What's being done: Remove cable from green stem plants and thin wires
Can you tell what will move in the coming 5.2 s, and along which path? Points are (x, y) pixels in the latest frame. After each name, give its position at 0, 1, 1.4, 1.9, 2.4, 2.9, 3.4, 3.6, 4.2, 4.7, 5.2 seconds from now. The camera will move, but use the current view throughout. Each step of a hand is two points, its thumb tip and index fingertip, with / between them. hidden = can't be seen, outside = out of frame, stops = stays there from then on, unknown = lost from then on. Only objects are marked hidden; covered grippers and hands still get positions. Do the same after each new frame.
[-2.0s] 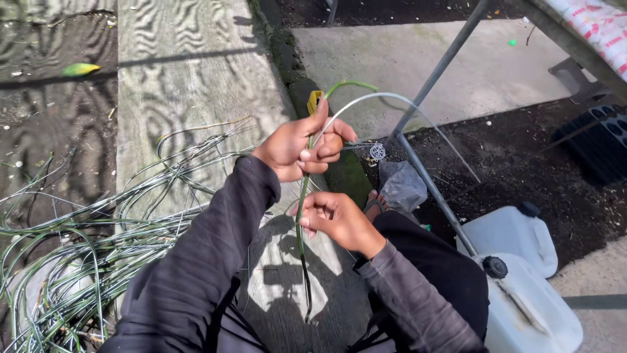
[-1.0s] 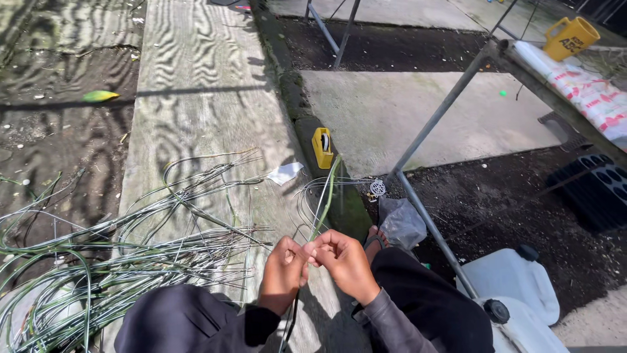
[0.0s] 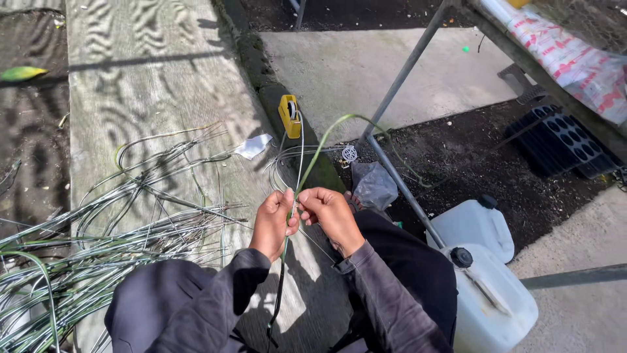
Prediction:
curved green plant stem: (299, 188) (290, 192) (287, 199) (268, 183) (273, 118) (249, 110) (287, 219) (278, 209) (281, 210) stops
thin bent metal wire: (298, 184) (286, 188) (285, 190) (266, 175) (271, 104) (247, 101) (283, 209) (279, 207) stops
left hand: (289, 190)/(290, 205) (282, 202)/(284, 221) (280, 201)/(281, 216) (278, 173)/(274, 174) (271, 103)/(288, 99) (249, 96)/(264, 91) (300, 224)/(294, 217) (295, 230)/(287, 222) (289, 227)/(285, 221) stops
right hand: (302, 197)/(298, 199) (287, 210)/(292, 217) (292, 210)/(293, 220) (312, 213)/(315, 216) (320, 221)/(315, 217) (294, 246)/(296, 241) (298, 254)/(304, 254) (298, 256)/(302, 256) (295, 256)/(294, 254) stops

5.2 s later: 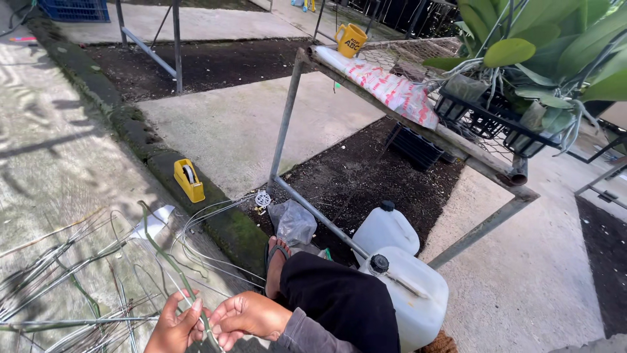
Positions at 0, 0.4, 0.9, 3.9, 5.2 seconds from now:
curved green plant stem: (186, 282) (206, 288) (201, 291) hidden (111, 253)
thin bent metal wire: (180, 289) (198, 292) hidden hidden (100, 241)
left hand: (198, 305)/(195, 295) (213, 303)/(203, 290) (208, 308)/(211, 297) (186, 285)/(188, 288) (154, 277)/(148, 268)
right hand: (215, 331)/(210, 328) (218, 321)/(220, 320) (222, 308)/(220, 313) (228, 290)/(235, 280) (245, 279)/(247, 275)

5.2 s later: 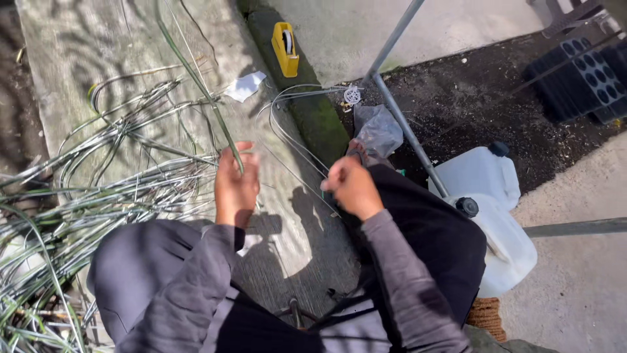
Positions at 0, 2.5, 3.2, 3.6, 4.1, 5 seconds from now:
curved green plant stem: (218, 118) outside outside outside hidden hidden
thin bent metal wire: (211, 103) hidden (320, 137) hidden hidden hidden
green plant stem tied to wire: hidden (59, 302) outside outside (311, 192) (256, 226)
left hand: (252, 155)/(247, 145) (72, 304)/(53, 310) (19, 291)/(20, 291) outside (176, 199)/(181, 175) (270, 160)/(273, 157)

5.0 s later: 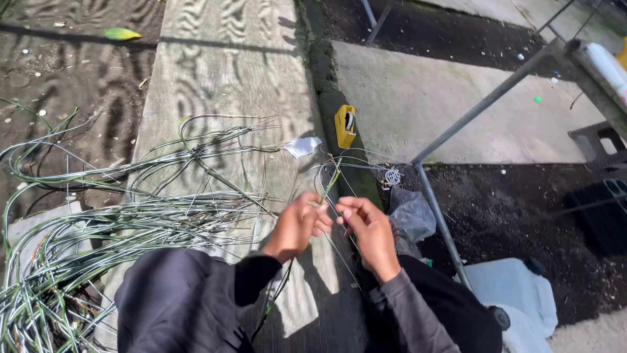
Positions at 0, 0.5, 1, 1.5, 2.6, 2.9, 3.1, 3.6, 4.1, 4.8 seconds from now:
green plant stem tied to wire: (294, 257) (286, 274) (297, 267) (295, 268) hidden hidden (334, 283) (325, 276) (321, 273) (315, 278)
left hand: (323, 204)/(324, 202) (319, 219)/(325, 217) (320, 215)/(325, 207) (324, 220)/(324, 214) unknown
right hand: (343, 213)/(340, 204) (334, 207)/(331, 206) (333, 211)/(336, 204) (337, 216)/(334, 213) (349, 225)/(340, 223) (353, 245)/(349, 252) (354, 239)/(350, 245) (344, 229)/(351, 220) (350, 224)/(350, 217) (348, 234)/(344, 220)

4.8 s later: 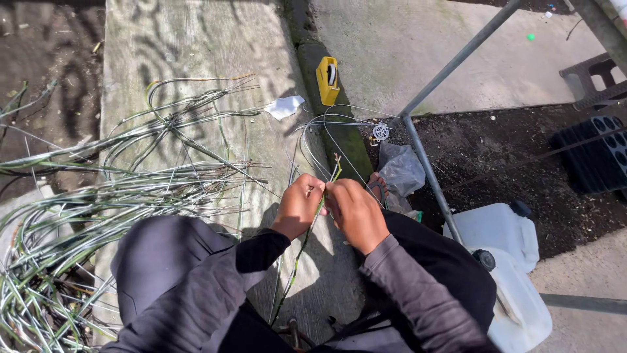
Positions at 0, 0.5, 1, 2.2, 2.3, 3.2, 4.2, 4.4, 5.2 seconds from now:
green plant stem tied to wire: (303, 245) (303, 240) (299, 240) (293, 237) (293, 238) (292, 238) (299, 231) (304, 232) (315, 226)
left hand: (319, 186)/(322, 186) (323, 184)/(327, 183) (324, 192)/(328, 187) (321, 184)/(327, 189) (320, 186)/(325, 192) (317, 181)/(322, 188) (318, 150)/(330, 151) (323, 157)/(332, 160) (321, 156)/(328, 166)
right hand: (332, 199)/(328, 184) (333, 189)/(338, 193) (330, 195)/(335, 195) (331, 188)/(333, 181) (330, 183)/(331, 180) (337, 182)/(336, 171) (334, 198)/(332, 196) (321, 193)/(321, 182) (323, 192)/(325, 189)

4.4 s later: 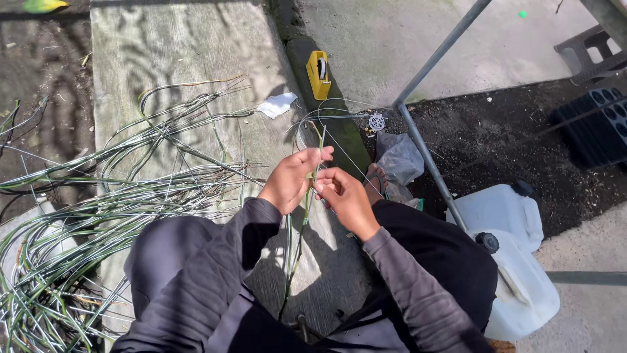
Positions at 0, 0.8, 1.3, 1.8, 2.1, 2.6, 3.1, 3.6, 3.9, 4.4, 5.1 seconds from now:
green plant stem tied to wire: (303, 227) (313, 221) (329, 232) (305, 229) (305, 226) (307, 233) (313, 225) (318, 182) (324, 196) (325, 207) (328, 215)
left hand: (316, 151)/(326, 153) (314, 150)/(322, 159) (318, 148)/(325, 158) (334, 159)/(337, 168) (339, 172)/(338, 175) (342, 178)/(341, 178) (337, 161)/(335, 158) (314, 108)/(314, 110) (318, 115)/(321, 107) (332, 199)/(330, 180) (333, 208)/(328, 177)
right hand: (317, 187)/(317, 176) (319, 186)/(320, 183) (330, 186)/(333, 186) (347, 175)/(355, 166) (348, 177)/(357, 168) (347, 171)/(355, 161) (348, 177)/(353, 169) (338, 188)/(331, 195) (323, 204)/(321, 194) (332, 191)/(328, 179) (342, 178)/(339, 180)

